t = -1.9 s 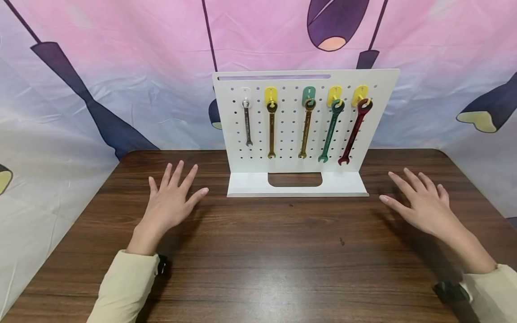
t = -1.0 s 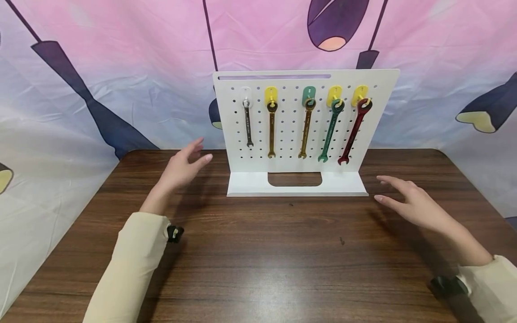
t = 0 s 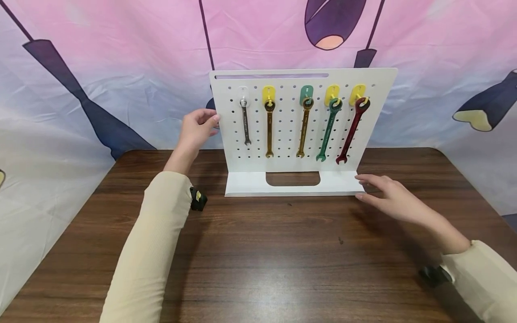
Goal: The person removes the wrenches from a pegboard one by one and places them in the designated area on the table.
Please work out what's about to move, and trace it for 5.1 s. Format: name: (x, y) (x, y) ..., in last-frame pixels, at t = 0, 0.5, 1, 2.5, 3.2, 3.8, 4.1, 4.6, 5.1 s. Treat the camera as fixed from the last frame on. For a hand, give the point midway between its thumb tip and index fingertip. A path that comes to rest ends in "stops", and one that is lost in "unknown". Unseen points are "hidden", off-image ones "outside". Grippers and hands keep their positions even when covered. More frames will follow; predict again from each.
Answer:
right hand: (352, 186) (320, 174) (285, 159) (240, 114) (238, 122) (239, 123) (240, 123) (238, 120) (238, 119)

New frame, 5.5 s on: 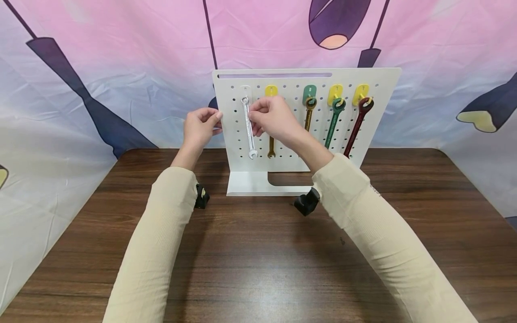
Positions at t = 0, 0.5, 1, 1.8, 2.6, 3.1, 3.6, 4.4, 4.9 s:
small silver wrench: (249, 127) (260, 134) (275, 162) (271, 216) (262, 222) stops
right hand: (241, 116) (250, 121) (266, 150) (264, 205) (258, 212) (261, 201) (264, 183) (267, 150) (271, 135)

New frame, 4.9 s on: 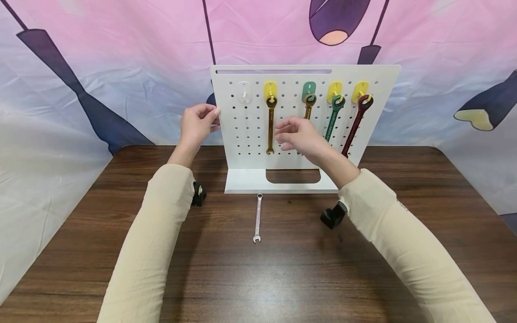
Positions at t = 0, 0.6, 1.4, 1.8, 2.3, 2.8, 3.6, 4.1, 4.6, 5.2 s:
gold wrench: (271, 126) (271, 126) (271, 132) (274, 134) (274, 137) (274, 136) (279, 146) (282, 172) (284, 190) (282, 208)
right hand: (270, 132) (267, 121) (265, 124) (267, 125) (266, 124) (266, 120) (272, 130) (276, 156) (277, 173) (275, 190)

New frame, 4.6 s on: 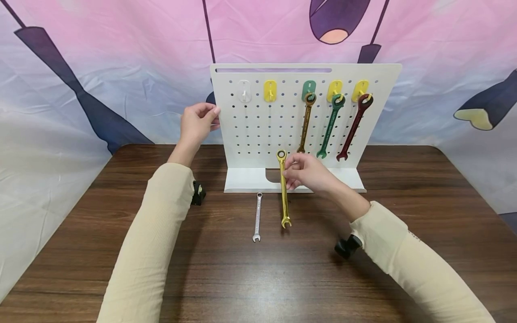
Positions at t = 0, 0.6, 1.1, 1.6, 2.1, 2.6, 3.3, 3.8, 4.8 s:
gold wrench: (284, 189) (281, 207) (281, 217) (280, 225) stops
right hand: (277, 172) (274, 190) (274, 201) (273, 208) (274, 210) (274, 209) (275, 210) (275, 209) (279, 198)

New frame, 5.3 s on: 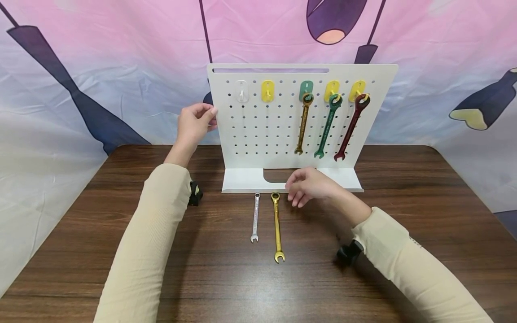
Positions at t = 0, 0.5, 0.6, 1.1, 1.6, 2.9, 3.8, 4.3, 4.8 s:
gold wrench: (303, 124) (303, 124) (303, 124) (303, 124) (303, 124) (303, 124) (304, 128) (304, 132) (307, 133)
right hand: (281, 190) (283, 183) (283, 181) (287, 170) (293, 157) (301, 122) stops

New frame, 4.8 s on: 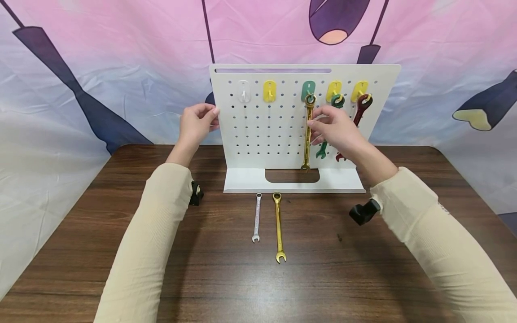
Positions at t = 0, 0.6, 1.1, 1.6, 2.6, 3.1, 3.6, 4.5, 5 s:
gold wrench: (309, 134) (309, 135) (309, 135) (310, 134) (309, 143) (308, 165) (307, 190) (304, 219) (305, 226)
right hand: (303, 121) (303, 121) (304, 120) (305, 119) (304, 128) (302, 149) (300, 175) (296, 205) (296, 212)

